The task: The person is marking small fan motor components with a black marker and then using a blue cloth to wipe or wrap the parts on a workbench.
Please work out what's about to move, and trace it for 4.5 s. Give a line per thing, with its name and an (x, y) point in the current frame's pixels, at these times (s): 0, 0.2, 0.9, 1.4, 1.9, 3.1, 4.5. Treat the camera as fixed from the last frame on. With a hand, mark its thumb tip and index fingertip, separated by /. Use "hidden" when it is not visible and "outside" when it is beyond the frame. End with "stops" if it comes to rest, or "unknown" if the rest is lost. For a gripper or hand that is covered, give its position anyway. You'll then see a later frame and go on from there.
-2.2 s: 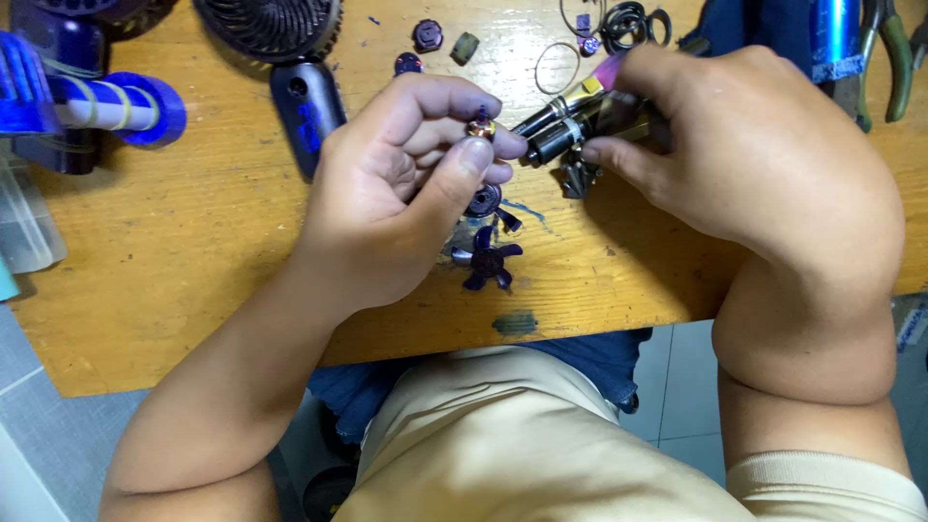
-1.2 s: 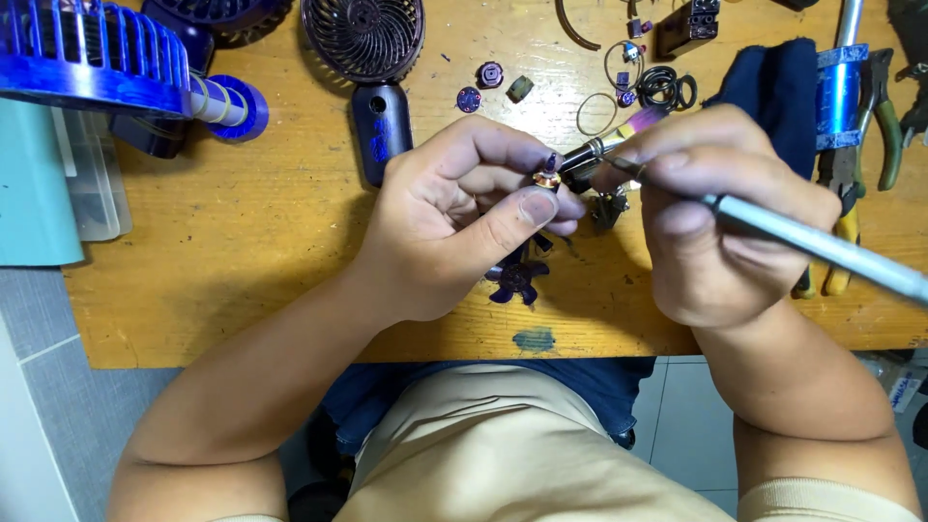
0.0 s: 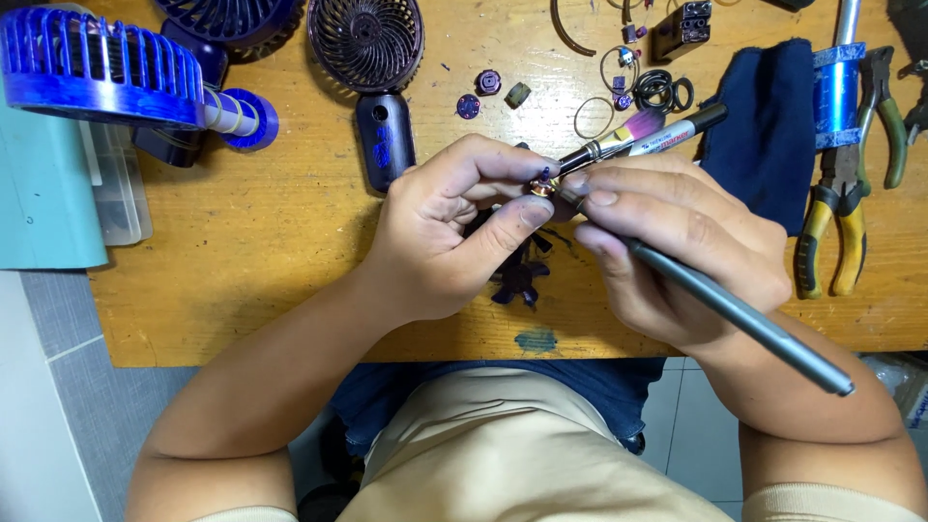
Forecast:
grey pen-shaped craft knife: (706, 291) (704, 288) (671, 288) (691, 281) (728, 251) (728, 245) (722, 268)
left hand: (540, 211)/(539, 173) (541, 210)/(537, 173) (543, 206)/(537, 172) (541, 206)/(543, 169) (535, 203)/(549, 165) (534, 201)/(557, 164) (537, 202)/(559, 163)
right hand: (583, 226)/(587, 204) (578, 224)/(584, 200) (575, 224)/(582, 203) (584, 221)/(588, 203) (600, 207)/(604, 181) (605, 212)/(606, 186) (596, 215)/(601, 193)

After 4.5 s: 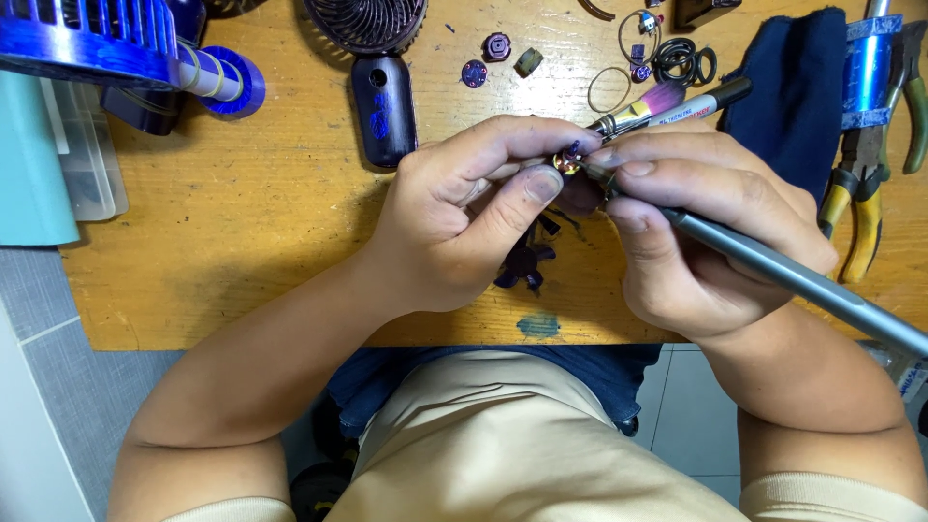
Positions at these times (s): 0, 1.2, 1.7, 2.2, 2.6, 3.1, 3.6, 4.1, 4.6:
grey pen-shaped craft knife: (757, 258) (674, 304) (757, 240) (759, 241) (763, 246) (754, 241) (688, 276) (757, 213) (701, 280)
left hand: (551, 181)/(575, 138) (554, 183)/(579, 139) (555, 179)/(546, 147) (553, 182)/(560, 140) (552, 181)/(554, 145) stops
right hand: (617, 196)/(624, 173) (584, 219)/(601, 200) (632, 194)/(630, 171) (621, 195)/(626, 167) (616, 189)/(620, 165) (606, 179)/(610, 161) (579, 194)/(592, 181) (613, 166)/(613, 154) (582, 198)/(593, 190)

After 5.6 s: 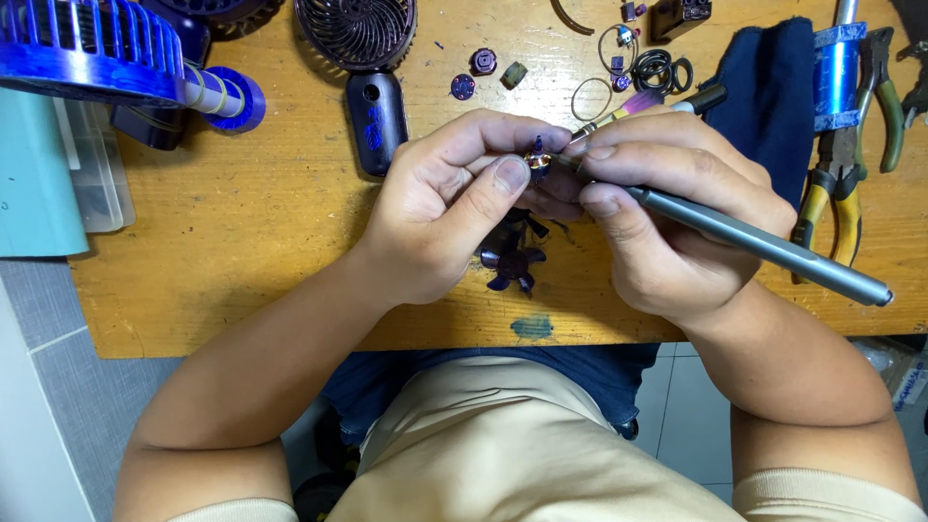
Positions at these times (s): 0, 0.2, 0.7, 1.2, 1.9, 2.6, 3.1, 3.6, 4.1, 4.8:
grey pen-shaped craft knife: (722, 229) (722, 227) (693, 256) (687, 253) (717, 220) (690, 247) (717, 238) (708, 239) (674, 250) (713, 232)
left hand: (521, 171)/(554, 139) (521, 171)/(554, 139) (525, 171)/(561, 148) (534, 179)/(562, 127) (530, 171)/(567, 129) (530, 174)/(567, 132) (534, 176)/(568, 132) (536, 179)/(566, 136) (540, 173)/(563, 138) (548, 186)/(562, 140)
right hand: (591, 185)/(595, 160) (592, 185)/(596, 160) (578, 204)/(575, 181) (571, 202)/(570, 175) (589, 180)/(592, 155) (580, 196)/(569, 182) (583, 194)/(588, 165) (579, 191)/(585, 171) (574, 195)/(568, 174) (588, 185)/(594, 164)

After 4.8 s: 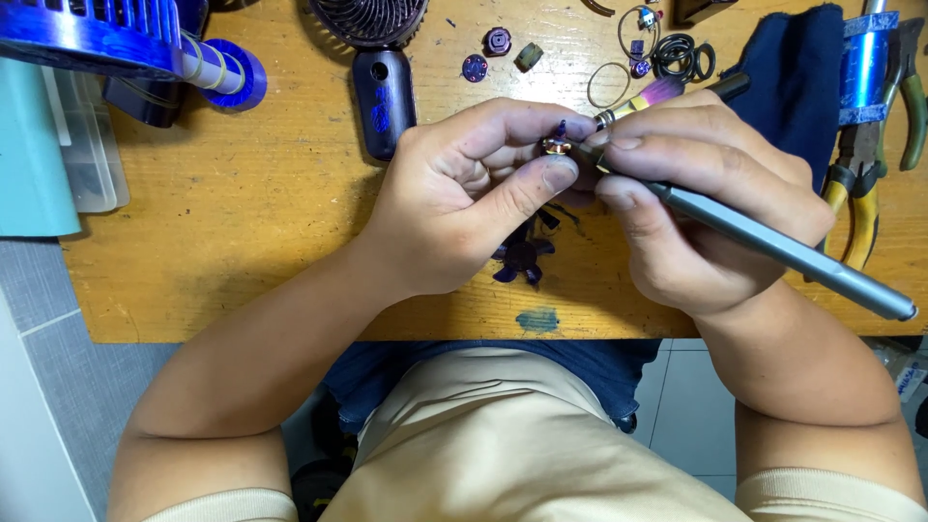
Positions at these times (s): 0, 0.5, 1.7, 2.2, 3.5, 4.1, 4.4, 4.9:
grey pen-shaped craft knife: (741, 229) (717, 251) (742, 239) (745, 242) (652, 269) (744, 222) (740, 223) (649, 264)
left hand: (565, 176)/(581, 128) (564, 176)/(576, 131) (564, 175)/(574, 126) (565, 180)/(566, 130) (563, 170)/(548, 135) (559, 170)/(561, 133) stops
right hand: (609, 176)/(615, 154) (596, 186)/(598, 161) (609, 180)/(614, 154) (616, 180)/(620, 154) (578, 185)/(587, 172) (617, 170)/(623, 147) (619, 165)/(624, 143) (575, 182)/(584, 169)

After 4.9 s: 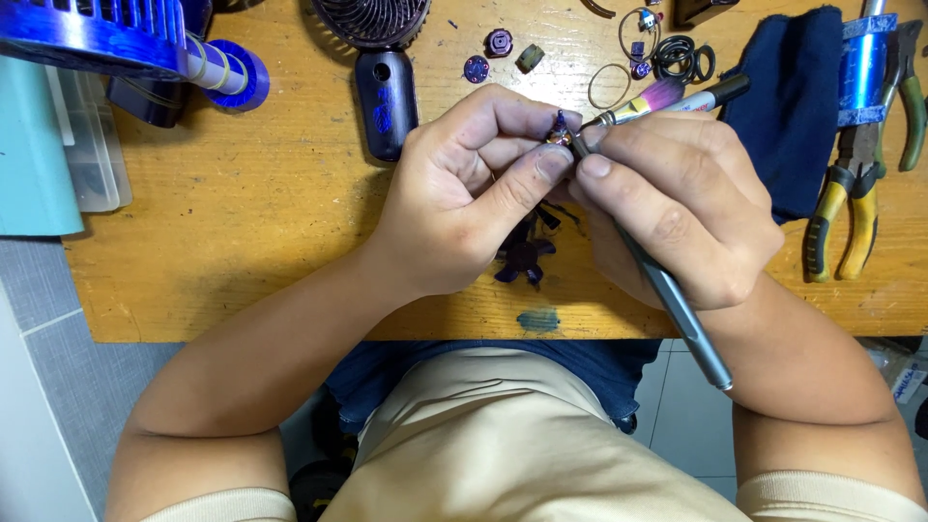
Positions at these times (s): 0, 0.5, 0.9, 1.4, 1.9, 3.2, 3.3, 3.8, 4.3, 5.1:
grey pen-shaped craft knife: (650, 262) (755, 214) (729, 230) (666, 256) (729, 231) (692, 232) (692, 232) (685, 234) (655, 243) (786, 227)
left hand: (557, 163)/(559, 137) (552, 155)/(588, 122) (546, 153)/(586, 115) (550, 150)/(588, 117) (555, 161)/(586, 116) (550, 159)/(592, 114) (551, 161)/(591, 116) (551, 157)/(591, 124) (551, 166)/(587, 128) (566, 164)/(552, 114)
right hand: (576, 181)/(585, 168) (623, 161)/(624, 140) (611, 174)/(609, 150) (576, 182)/(585, 168) (607, 175)/(607, 151) (591, 182)/(596, 158) (593, 182)/(595, 158) (590, 180)/(592, 152) (572, 184)/(580, 162) (681, 176)/(686, 153)

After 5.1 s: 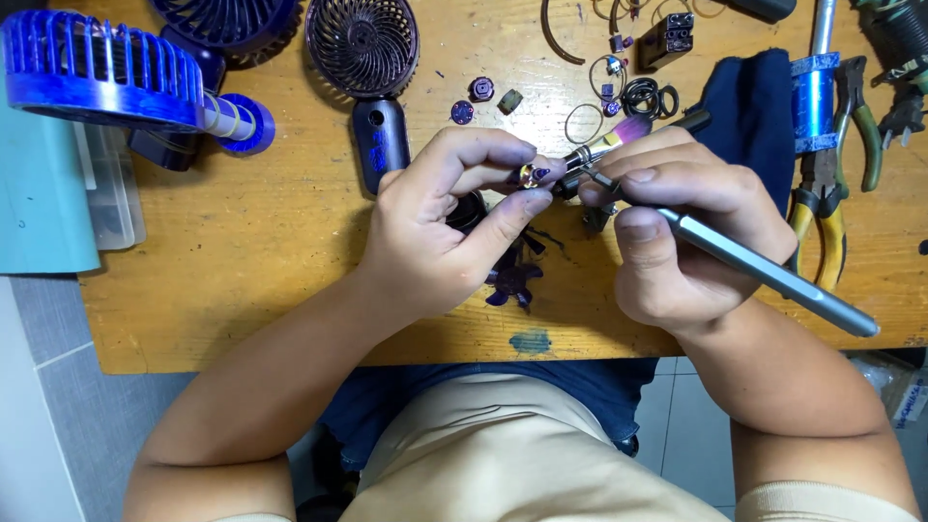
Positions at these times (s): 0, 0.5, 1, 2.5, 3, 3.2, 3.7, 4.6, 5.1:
small copper-wound motor rotor: (532, 175) (544, 189) (546, 197) (531, 169) (530, 172) (530, 173) (529, 177) (531, 181) (540, 178)
grey pen-shaped craft knife: (728, 249) (656, 233) (648, 240) (653, 260) (653, 266) (643, 269) (669, 251) (624, 282) (658, 269)
left hand: (539, 198)/(524, 155) (536, 190)/(533, 172) (538, 194)/(536, 177) (523, 188)/(531, 151) (529, 198)/(529, 166) (530, 200)/(525, 170) (540, 204)/(524, 171) (536, 208)/(519, 182) (527, 199)/(531, 165)
right hand: (635, 207)/(640, 187) (562, 193)/(596, 176) (567, 200)/(591, 192) (565, 217)/(568, 194) (561, 216)/(568, 197) (552, 215)/(562, 197) (569, 211)/(575, 192) (543, 220)/(557, 212) (573, 215)/(577, 197)

